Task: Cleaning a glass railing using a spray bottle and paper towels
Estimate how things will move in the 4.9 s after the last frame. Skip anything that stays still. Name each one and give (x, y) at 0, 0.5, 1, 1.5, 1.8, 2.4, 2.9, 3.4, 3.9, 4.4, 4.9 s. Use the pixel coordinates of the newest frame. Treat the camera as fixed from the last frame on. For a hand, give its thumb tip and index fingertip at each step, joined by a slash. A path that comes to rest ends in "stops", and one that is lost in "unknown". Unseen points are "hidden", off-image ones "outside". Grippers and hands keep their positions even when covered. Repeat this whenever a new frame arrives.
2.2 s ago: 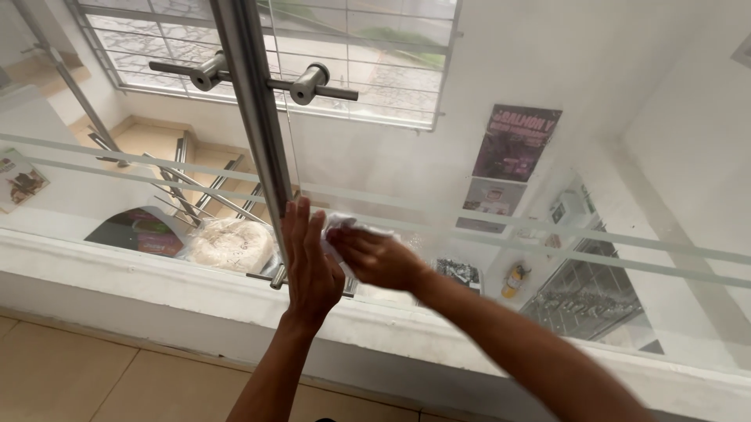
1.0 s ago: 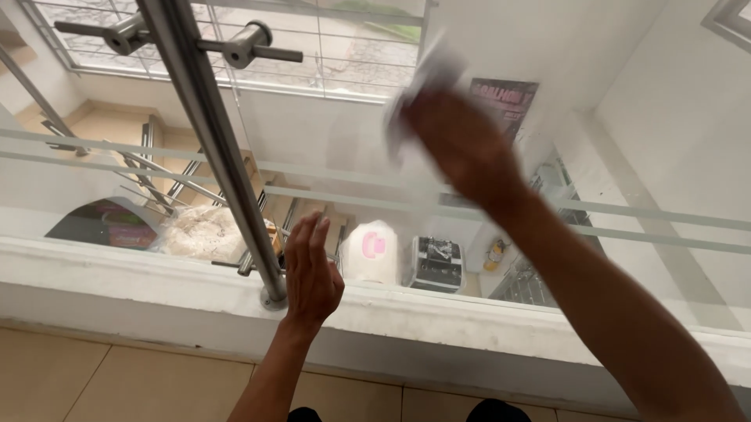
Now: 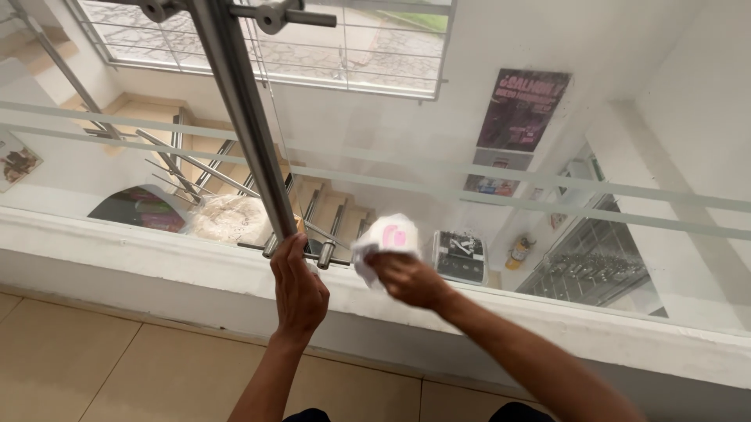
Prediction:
crumpled white paper towel: (373, 263) (314, 227) (324, 239) (357, 250) (355, 270) (413, 278) (493, 87) (429, 285) (514, 124) (479, 252) (575, 180)
left hand: (301, 267)/(307, 233) (297, 279)/(300, 251) (301, 283)/(306, 258) (312, 283)/(321, 258) (330, 277)/(336, 259) (351, 270)/(367, 250) (362, 273)/(375, 252) (381, 269)/(396, 252) (397, 272)/(412, 251) (413, 274)/(431, 250) (413, 283)/(434, 257)
right hand: (378, 269)/(370, 265) (311, 244)/(302, 239) (326, 254)/(320, 251) (363, 267)/(353, 260) (358, 282)/(349, 278) (419, 283)/(411, 279) (474, 122)/(457, 106) (431, 294)/(425, 293) (521, 141)/(510, 131) (489, 256)/(475, 249) (584, 204)/(574, 189)

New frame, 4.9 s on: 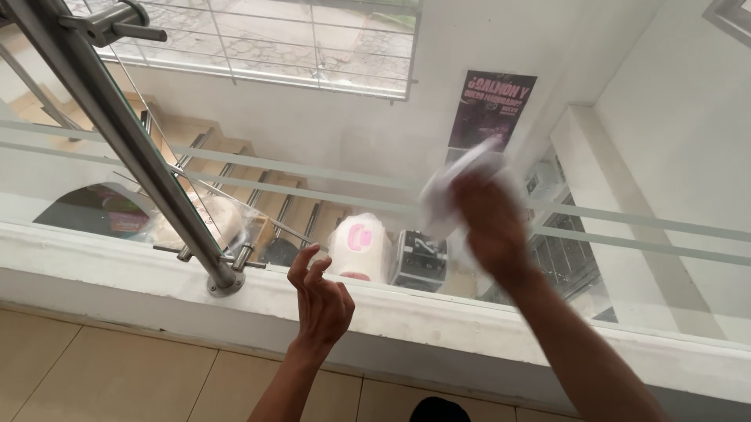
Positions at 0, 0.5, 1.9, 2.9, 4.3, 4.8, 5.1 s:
crumpled white paper towel: (459, 188) (412, 18) (451, 178) (447, 309) (445, 312) (579, 223) (649, 174)
left hand: (319, 292)/(331, 266) (328, 272)/(336, 252) (349, 274)/(354, 273) (389, 299)/(408, 281) (420, 313)/(437, 295) (450, 303)/(465, 288) (469, 305)/(492, 282)
right hand: (470, 211)/(456, 197) (436, 54)/(397, 8) (451, 181)/(437, 174) (454, 318)/(441, 313) (449, 317)/(448, 318) (587, 230)/(594, 236) (646, 185)/(643, 187)

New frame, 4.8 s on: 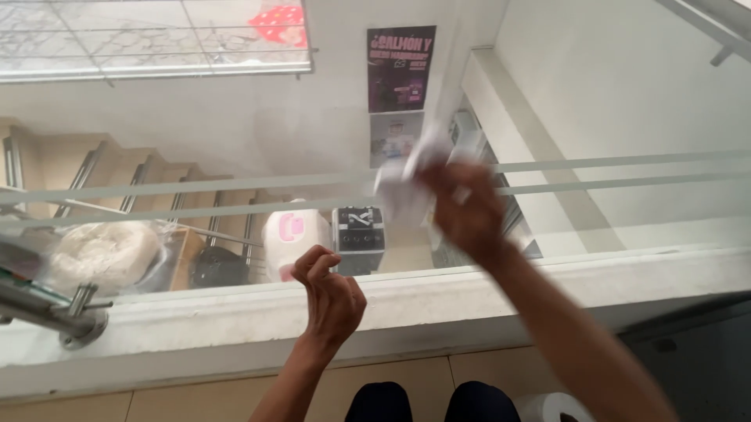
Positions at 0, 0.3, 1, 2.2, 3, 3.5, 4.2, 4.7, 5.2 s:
crumpled white paper towel: (413, 177) (445, 114) (413, 285) (439, 283) (489, 258) (493, 252) (512, 271) (590, 190) (568, 238)
left hand: (338, 283)/(341, 266) (352, 281)/(363, 254) (368, 288)/(382, 268) (408, 303)/(426, 278) (436, 304)/(446, 279) (453, 308)/(464, 281) (482, 296)/(493, 269) (502, 295)/(515, 269) (503, 296)/(517, 269)
right hand: (423, 183)/(428, 188) (448, 125)/(440, 129) (414, 283)/(409, 279) (446, 280)/(443, 278) (488, 257)/(487, 251) (496, 249)/(497, 242) (517, 264)/(511, 264) (601, 190)/(606, 180) (571, 234)/(567, 232)

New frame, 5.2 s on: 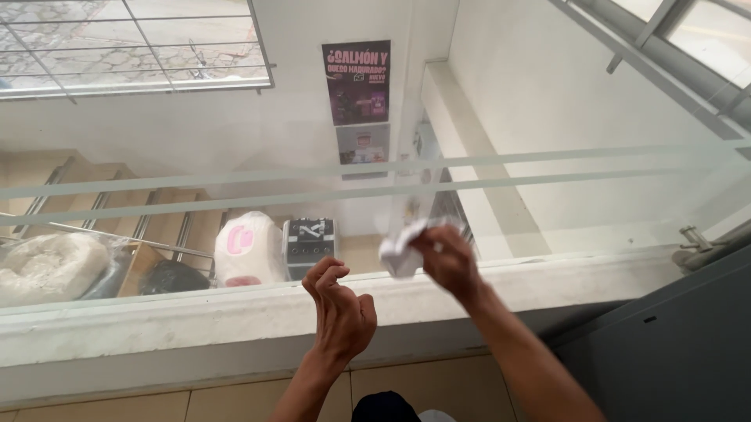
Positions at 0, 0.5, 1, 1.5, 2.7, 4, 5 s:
crumpled white paper towel: (410, 245) (380, 290) (365, 296) (337, 307) (303, 327) (364, 157) (188, 125)
left hand: (348, 306)/(349, 277) (358, 296)/(343, 270) (347, 289)/(337, 268) (288, 297)/(281, 272) (244, 333)/(273, 334) (243, 301)/(239, 292) (152, 273)/(130, 241)
right hand: (412, 242)/(409, 240) (388, 291)/(383, 286) (396, 275)/(359, 279) (348, 297)/(341, 290) (356, 310)/(338, 326) (349, 174)/(374, 141) (165, 150)/(152, 117)

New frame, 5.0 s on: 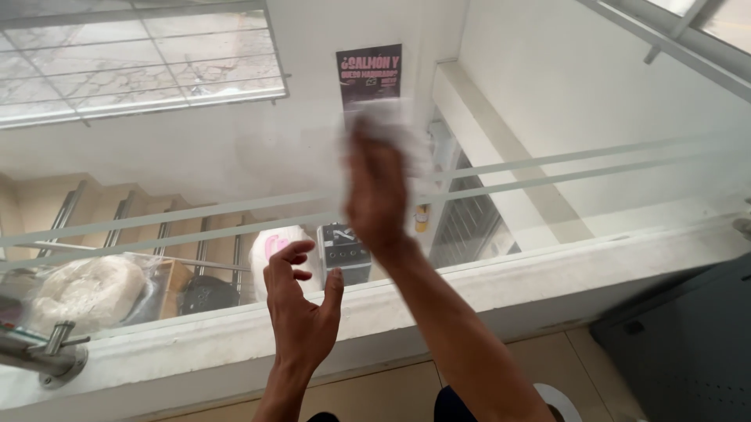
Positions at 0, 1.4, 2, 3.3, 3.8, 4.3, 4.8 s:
crumpled white paper towel: (385, 135) (127, 157) (205, 28) outside outside outside outside
left hand: (333, 271)/(309, 244) (152, 255)/(111, 214) (81, 264)/(21, 224) outside outside outside outside
right hand: (357, 159)/(359, 130) (124, 174)/(79, 147) (194, 69)/(185, 41) outside outside outside outside

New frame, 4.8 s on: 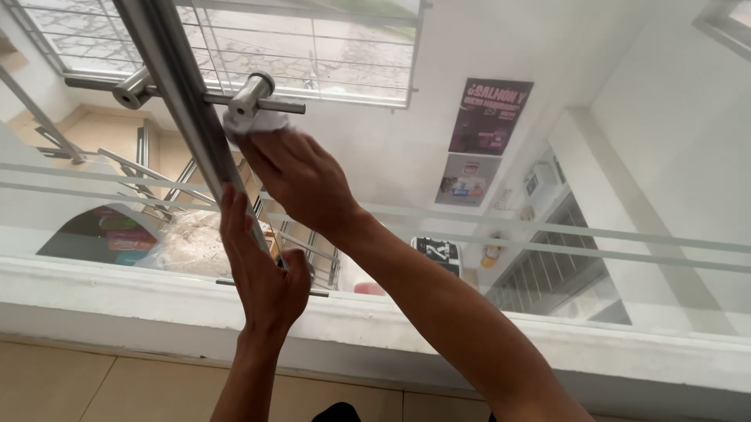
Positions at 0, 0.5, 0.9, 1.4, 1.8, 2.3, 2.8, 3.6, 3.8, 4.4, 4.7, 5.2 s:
crumpled white paper towel: (255, 123) (325, 276) (344, 94) (352, 279) (385, 275) (462, 154) (418, 308) (470, 252) (455, 303) (529, 209) (621, 158) (495, 317)
left hand: (279, 256)/(240, 193) (284, 301)/(258, 237) (296, 315)/(277, 252) (330, 313)/(296, 266) (345, 317)/(317, 272) (389, 321)/(378, 277) (402, 321)/(396, 278) (444, 310)/(444, 269) (452, 313)/(458, 275) (465, 329)/(484, 281) (468, 335)/(489, 284) (494, 337)/(519, 288)
right hand: (254, 155)/(235, 139) (333, 288)/(329, 290) (349, 125)/(331, 110) (358, 289)/(352, 288) (392, 279)/(385, 279) (444, 184)/(431, 165) (426, 315)/(424, 314) (478, 266)/(464, 263) (456, 310)/(451, 310) (536, 224)/(514, 216) (603, 183)/(584, 177) (503, 322)/(493, 320)

